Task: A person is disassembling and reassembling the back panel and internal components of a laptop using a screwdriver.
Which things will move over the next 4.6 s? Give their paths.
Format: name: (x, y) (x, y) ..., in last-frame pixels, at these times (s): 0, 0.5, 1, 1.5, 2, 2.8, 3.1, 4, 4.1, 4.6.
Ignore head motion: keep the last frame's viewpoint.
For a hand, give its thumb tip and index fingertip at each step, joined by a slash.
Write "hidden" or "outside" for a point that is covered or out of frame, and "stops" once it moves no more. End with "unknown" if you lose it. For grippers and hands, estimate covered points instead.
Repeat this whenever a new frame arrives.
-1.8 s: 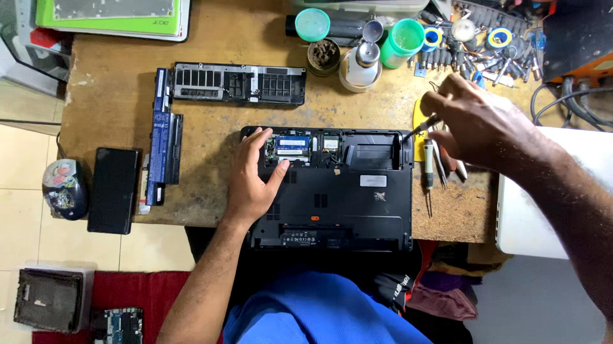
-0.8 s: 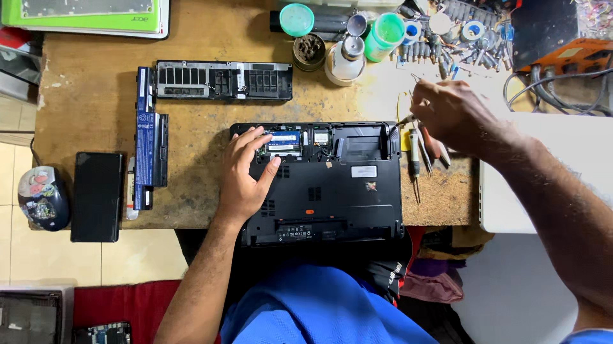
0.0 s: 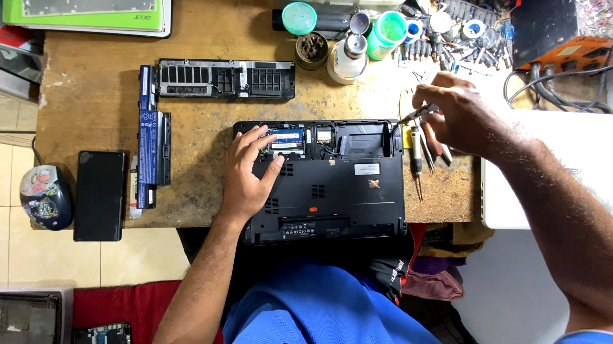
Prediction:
silver and white precision screwdriver: (421, 111) (429, 104) (411, 110) (370, 126) (260, 110) (223, 95) (223, 100) (223, 116) (223, 117) (230, 114)
left hand: (280, 157)/(277, 137) (320, 130)/(320, 114) (349, 124)/(349, 124) (245, 78)/(242, 69) (230, 106)/(235, 100) (232, 128)/(234, 123) (231, 128)/(232, 124) (229, 131)/(233, 121) stops
right hand: (421, 115)/(417, 110) (430, 108)/(426, 106) (412, 116)/(412, 114) (370, 126)/(374, 126) (263, 106)/(261, 101) (234, 112)/(236, 117) (219, 115)/(221, 117) (234, 113)/(218, 109) (242, 115)/(214, 117) (238, 113)/(224, 111)

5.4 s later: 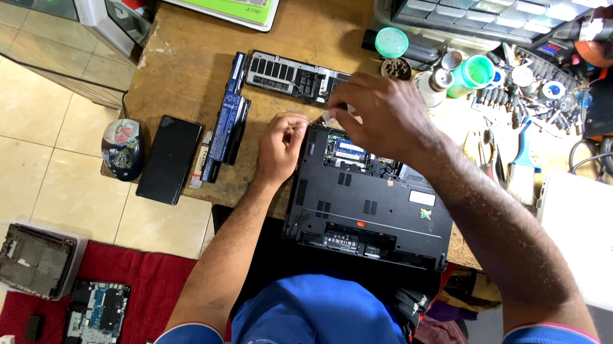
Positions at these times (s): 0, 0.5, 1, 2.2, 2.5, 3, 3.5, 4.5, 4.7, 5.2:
silver and white precision screwdriver: (328, 116) hidden hidden hidden hidden (365, 135) (402, 132) (418, 154) stops
left hand: (304, 124)/(308, 123) (292, 123)/(294, 132) (292, 123)/(297, 132) (293, 125)/(298, 132) (291, 125)/(295, 135) (317, 145)/(316, 142) (335, 129)/(337, 130) (334, 81)/(327, 80) (327, 70)/(327, 71) (330, 84)/(329, 77)
right hand: (336, 114)/(332, 109) (315, 154)/(302, 154) (309, 155)/(308, 156) (306, 171)/(300, 155) (310, 162)/(303, 150) (372, 146)/(367, 138) (405, 140)/(410, 129) (424, 158)/(428, 149) (430, 158)/(433, 148) (435, 162)/(438, 153)

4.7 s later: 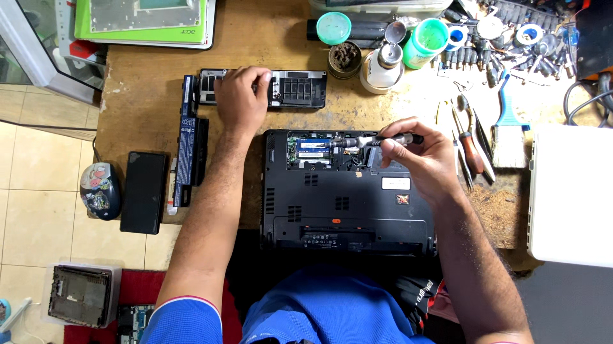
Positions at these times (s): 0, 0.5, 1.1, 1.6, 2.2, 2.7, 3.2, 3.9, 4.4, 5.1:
silver and white precision screwdriver: (374, 140) (374, 145) (342, 183) (235, 157) stops
red-handled screwdriver: (470, 149) (470, 149) (470, 149) (470, 149) (471, 145) (517, 169) (489, 162) (451, 161) stops
left hand: (270, 74)/(272, 75) (278, 87)/(276, 81) (289, 191)/(297, 186) (238, 150)/(237, 154) (267, 151)/(256, 151) (319, 164)/(315, 167) (321, 163)/(317, 168) (318, 168)/(317, 171) stops
right hand: (382, 145)/(385, 133) (387, 149)/(390, 138) (365, 195)/(364, 178) (454, 169)/(463, 151) (472, 160)/(484, 152) (525, 167)/(528, 161) (492, 162)/(503, 155) (456, 160)/(467, 158) (459, 163)/(454, 166) (472, 162)/(456, 157)

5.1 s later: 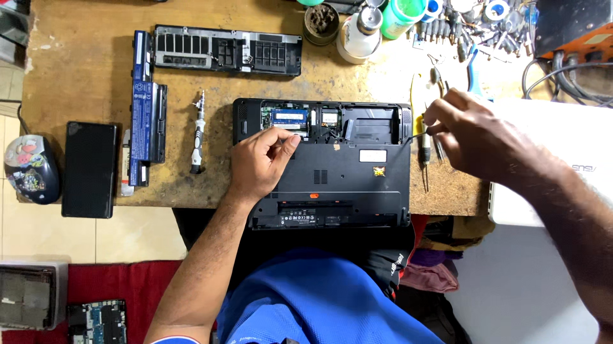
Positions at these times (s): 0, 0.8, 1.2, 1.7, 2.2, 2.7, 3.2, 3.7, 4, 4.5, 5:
red-handled screwdriver: (426, 133) (431, 131) (430, 132) (432, 133) (449, 131) (491, 114) (446, 132) (446, 130) (460, 125) (398, 208) (373, 214)
left hand: (297, 138)/(293, 145) (300, 134)/(296, 141) (299, 133)/(295, 141) (301, 133)/(295, 142) (346, 130)/(340, 133) (399, 119)/(392, 119) (246, 42)/(251, 52) (245, 51)/(241, 44) (248, 48)/(245, 38) (252, 48)/(251, 43) (290, 130)/(293, 125)
right hand: (446, 130)/(431, 126) (433, 131)/(442, 117) (431, 146)/(434, 114) (435, 133)/(442, 121) (460, 131)/(455, 131) (486, 119)/(498, 119) (437, 132)/(442, 124) (442, 131)/(448, 123) (474, 130)/(468, 117) (401, 211)/(404, 203) (389, 217)/(376, 216)

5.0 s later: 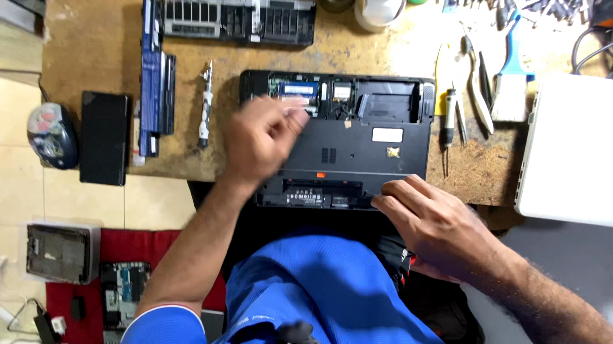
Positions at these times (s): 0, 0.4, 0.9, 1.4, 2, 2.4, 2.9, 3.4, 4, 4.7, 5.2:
red-handled screwdriver: (375, 198) (378, 200) (371, 195) (370, 196) (367, 197) hidden hidden hidden (393, 188) (417, 149) (361, 162)
left hand: (291, 103)/(295, 98) (343, 195)/(354, 160) (343, 185)/(352, 155) (376, 198)/(377, 191) (373, 194)/(372, 189) (375, 195)/(384, 181) (381, 197)/(377, 182) (382, 196)/(370, 182) (368, 186)/(364, 179) (266, 9)/outside unknown
right hand: (393, 201)/(378, 199) (399, 198)/(394, 203) (390, 199)/(385, 200) (361, 226)/(385, 193) (372, 204)/(387, 204) (404, 206)/(375, 194) (395, 205)/(382, 204) (392, 197)/(391, 198) (414, 192)/(403, 193) (417, 156)/(421, 144) (365, 164)/(366, 154)

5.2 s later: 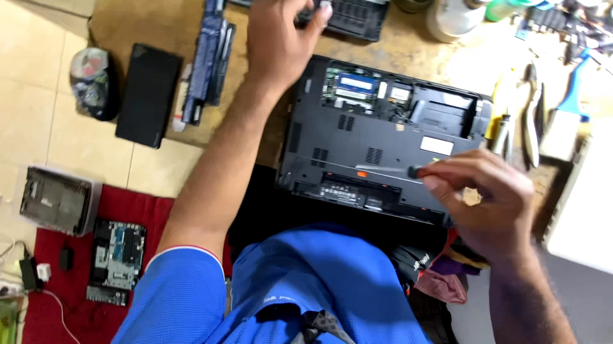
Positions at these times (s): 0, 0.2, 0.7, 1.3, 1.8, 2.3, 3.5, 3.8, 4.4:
red-handled screwdriver: (421, 173) (359, 178) (305, 178) hidden hidden hidden hidden hidden hidden
right hand: (425, 175)/(430, 167) (356, 185)/(358, 175) (311, 186)/(318, 188) (298, 189)/(307, 189) (288, 185)/(299, 199) (290, 199)/(296, 202) (285, 191)/(294, 188) (283, 196)/(291, 194) (304, 189)/(308, 188)

